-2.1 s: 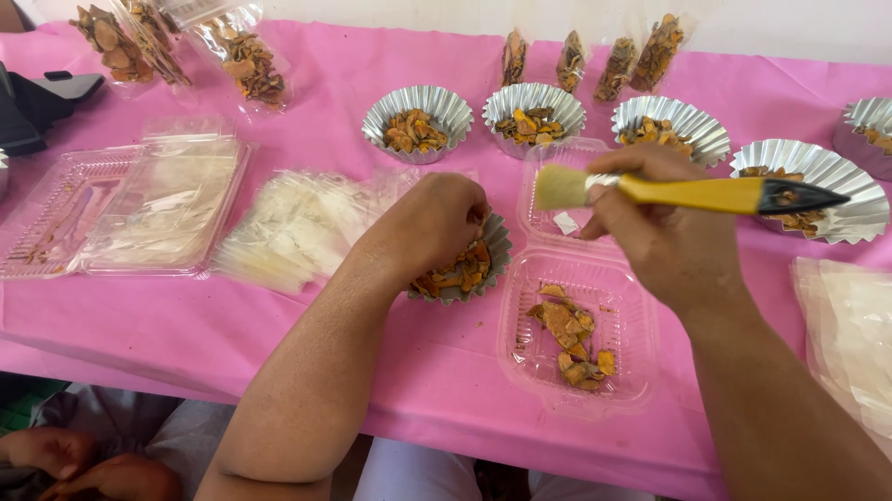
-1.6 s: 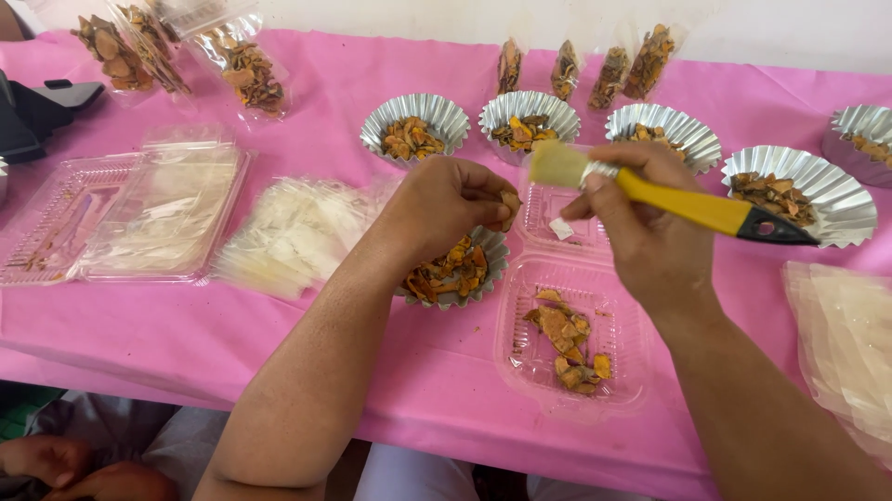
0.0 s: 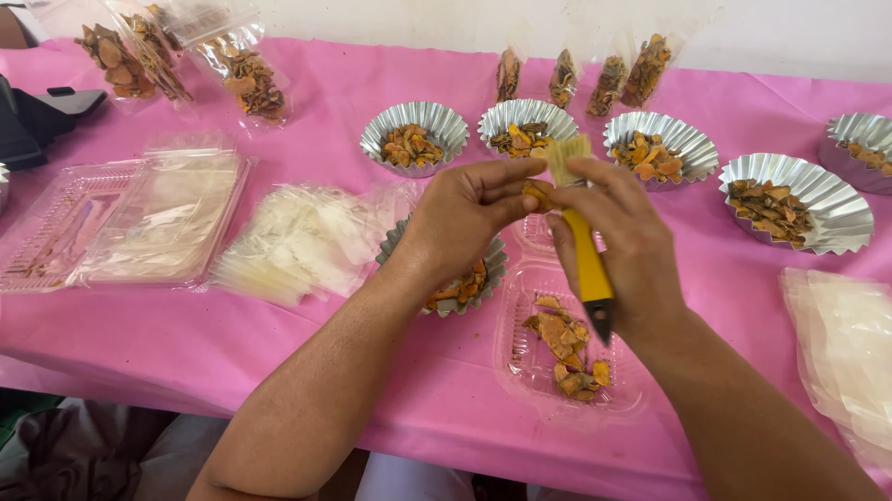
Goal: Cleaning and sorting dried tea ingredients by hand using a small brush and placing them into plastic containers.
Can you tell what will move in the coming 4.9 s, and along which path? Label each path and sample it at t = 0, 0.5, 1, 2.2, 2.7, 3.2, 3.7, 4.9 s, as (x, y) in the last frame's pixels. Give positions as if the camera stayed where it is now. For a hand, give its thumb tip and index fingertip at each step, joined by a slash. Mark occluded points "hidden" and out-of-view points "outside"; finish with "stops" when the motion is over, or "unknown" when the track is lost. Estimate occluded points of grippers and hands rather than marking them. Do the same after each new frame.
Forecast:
yellow-handled brush: (584, 244) (662, 225) (703, 195) (674, 205) (673, 206) (670, 208) (672, 204) (656, 210)
fluted metal tin of dried slices: (446, 271) (446, 271) (446, 271) (454, 312) (407, 275) (439, 290) stops
long dried turmeric slice: (541, 193) (526, 193) (560, 244) hidden hidden hidden hidden hidden
left hand: (537, 203)/(546, 163) (515, 187)/(531, 157) (550, 228)/(573, 196) (406, 271)/(409, 263) (355, 235)/(358, 237) (432, 304)/(443, 277) (439, 250)/(444, 260) (430, 254)/(452, 261)
right hand: (550, 219)/(551, 201) (596, 190)/(586, 194) (636, 164)/(633, 172) (618, 170)/(621, 183) (615, 171)/(618, 184) (612, 178)/(614, 183) (614, 178)/(612, 187) (598, 184)/(597, 189)

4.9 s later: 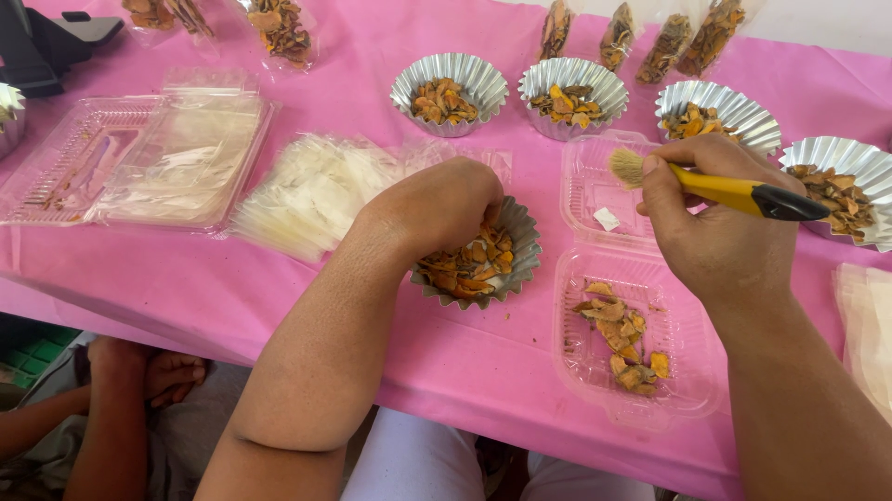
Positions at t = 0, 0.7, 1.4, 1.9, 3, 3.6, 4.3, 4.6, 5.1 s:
yellow-handled brush: (716, 189) (718, 190) (739, 230) (657, 218) (637, 226) (714, 208) (729, 184) (742, 182) (734, 182)
small dried turmeric chip: hidden hidden (546, 184) (565, 173) (605, 177) (581, 173) (637, 294) stops
left hand: (455, 220)/(478, 229) (449, 210)/(474, 223) (542, 172)/(554, 151) (551, 169)/(567, 129) (599, 178)/(603, 137) (573, 169)/(573, 112) (599, 286)/(639, 260) (454, 223)/(460, 236) (476, 250)/(484, 257)
right hand: (654, 155)/(652, 161) (656, 156)/(652, 164) (655, 181)/(641, 166) (606, 211)/(604, 221) (612, 192)/(612, 177) (653, 161)/(653, 150) (675, 146)/(664, 151) stops

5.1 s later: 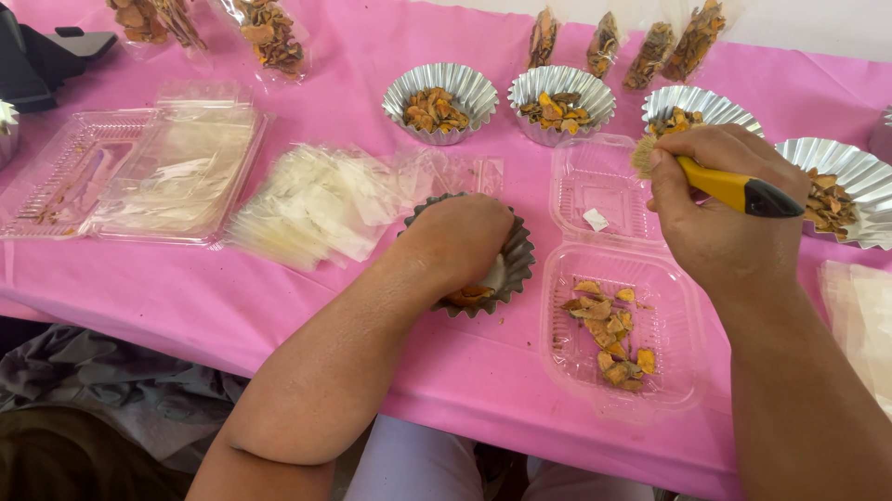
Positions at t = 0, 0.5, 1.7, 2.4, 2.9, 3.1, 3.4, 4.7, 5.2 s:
yellow-handled brush: (715, 182) (708, 184) (663, 215) (644, 233) (627, 234) (631, 230) (635, 233) (644, 231) (754, 207)
bright orange turmeric slice: hidden hidden (533, 169) (577, 187) (580, 182) (586, 182) (584, 183) (585, 188) (586, 178)
left hand: (468, 254)/(476, 261) (446, 233)/(453, 241) (525, 175)/(519, 207) (567, 199)/(579, 188) (568, 188)/(586, 176) (566, 185)/(587, 173) (567, 189)/(585, 176) (579, 187)/(587, 185) (577, 187)/(582, 188)
right hand: (659, 145)/(653, 152) (653, 148)/(647, 156) (598, 199)/(587, 191) (587, 192)/(589, 187) (605, 220)/(580, 178) (597, 192)/(598, 149) (601, 213)/(583, 176) (609, 196)/(597, 166) (661, 193)/(655, 196)

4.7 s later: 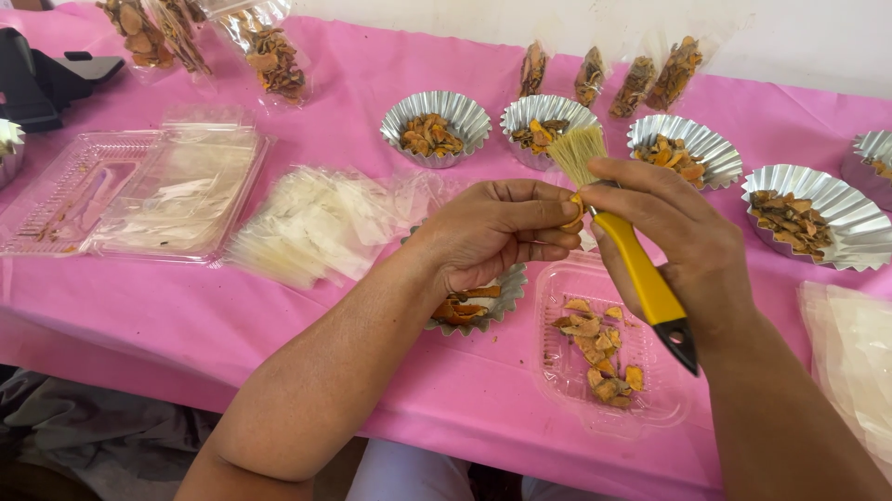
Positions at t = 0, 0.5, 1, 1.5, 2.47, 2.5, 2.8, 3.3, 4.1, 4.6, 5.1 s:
yellow-handled brush: (630, 253) (730, 232) (785, 184) (756, 198) (735, 207) (735, 206) (732, 208) (731, 210) (711, 215) (722, 220) (714, 206)
bright orange turmeric slice: (574, 212) (575, 202) (610, 254) (589, 325) stops
curled dried turmeric slice: hidden hidden hidden hidden hidden hidden hidden hidden (494, 224) (546, 200) (551, 197)
left hand: (569, 211)/(577, 209) (567, 210)/(572, 212) (593, 249)/(600, 249) (524, 267)/(549, 266) (468, 260)/(472, 260) (464, 260)/(470, 260) (457, 278)/(469, 274) (464, 263)/(469, 266) (477, 219)/(501, 200) (537, 204)/(548, 162) (539, 206)/(543, 141)
right hand: (597, 219)/(584, 192) (645, 217)/(639, 221) (720, 166)/(718, 162) (676, 181)/(673, 177) (657, 184)/(658, 182) (656, 183)/(658, 182) (652, 188)/(653, 185) (652, 190)/(651, 186) (617, 210)/(609, 202) (628, 201)/(622, 195) (623, 205)/(610, 211)

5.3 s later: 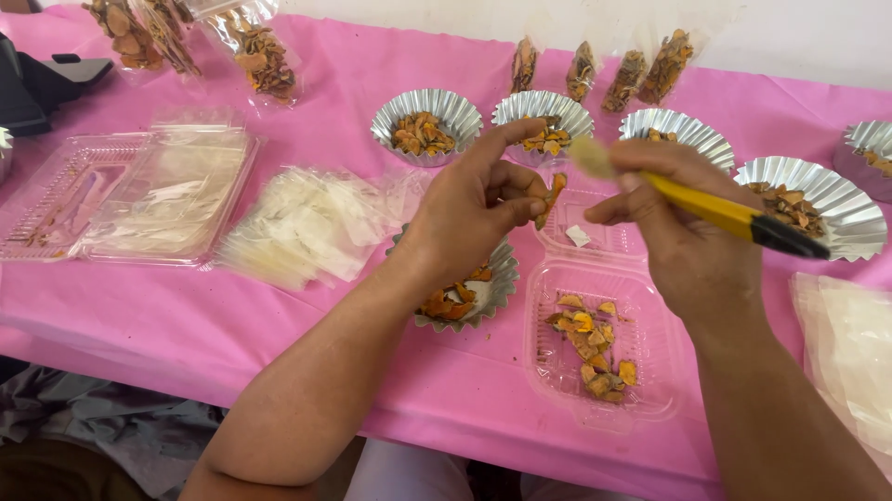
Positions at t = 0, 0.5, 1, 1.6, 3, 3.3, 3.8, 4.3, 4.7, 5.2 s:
yellow-handled brush: (700, 203) (647, 245) (709, 261) (694, 250) (712, 216) (705, 220) (697, 217) (691, 212) (712, 203) (739, 178)
curled dried turmeric slice: (551, 199) (584, 192) (539, 183) (549, 216) (570, 320) stops
tiny round turmeric slice: hidden hidden hidden hidden hidden hidden (538, 219) (544, 191) (555, 194) (579, 236)
left hand: (536, 205)/(544, 127) (547, 189)/(552, 171) (533, 178)/(546, 177) (538, 205)/(548, 222) (448, 255)/(456, 266) (446, 262)/(457, 268) (525, 219)/(494, 237) (533, 193)/(535, 203) (548, 192)/(548, 190) (552, 229)/(569, 226)
right hand: (624, 179)/(614, 154) (590, 200)/(600, 188) (656, 219)/(656, 178) (614, 198)/(606, 186) (642, 169)/(634, 197) (636, 171)/(626, 206) (616, 188)/(603, 177) (617, 180)/(605, 178) (630, 176)/(618, 195) (658, 158)/(649, 169)

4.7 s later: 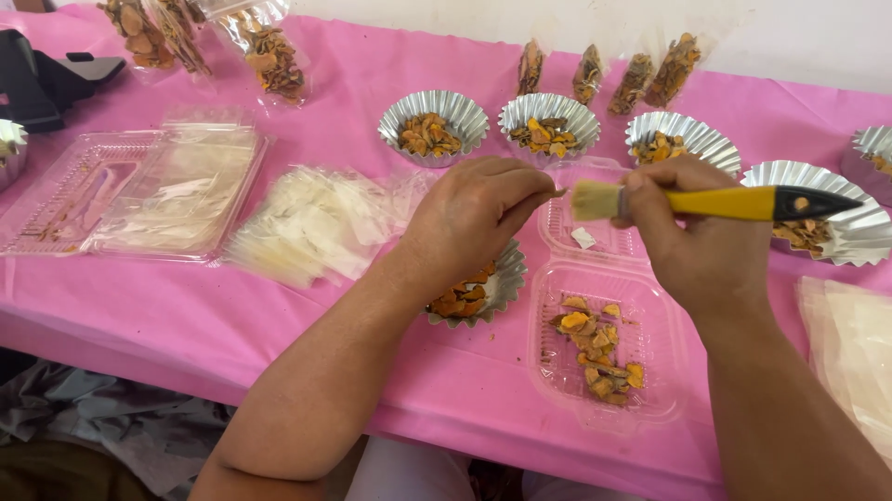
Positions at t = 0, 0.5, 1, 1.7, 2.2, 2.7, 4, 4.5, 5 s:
yellow-handled brush: (714, 203) (740, 179) (729, 185) (725, 191) (703, 197) (638, 223) (615, 261) (631, 295) (627, 240)
tiny round turmeric slice: (557, 193) (581, 235) (565, 353) stops
brown dried turmeric piece: hidden hidden hidden hidden hidden (517, 205) (554, 198) (529, 186) (532, 181)
left hand: (551, 192)/(550, 190) (554, 229)/(571, 226) (468, 259)/(470, 259) (448, 258)/(472, 267) (445, 238)/(463, 237) (507, 213)/(511, 202) (543, 194)/(549, 182) (523, 181)/(528, 149) (520, 174)/(520, 147)
right hand: (632, 176)/(620, 195) (660, 158)/(651, 170) (658, 160)/(653, 170) (642, 168)/(634, 184) (623, 177)/(614, 192) (575, 207)/(573, 196) (567, 207)/(565, 201) (584, 247)/(560, 240) (594, 220)/(568, 212)

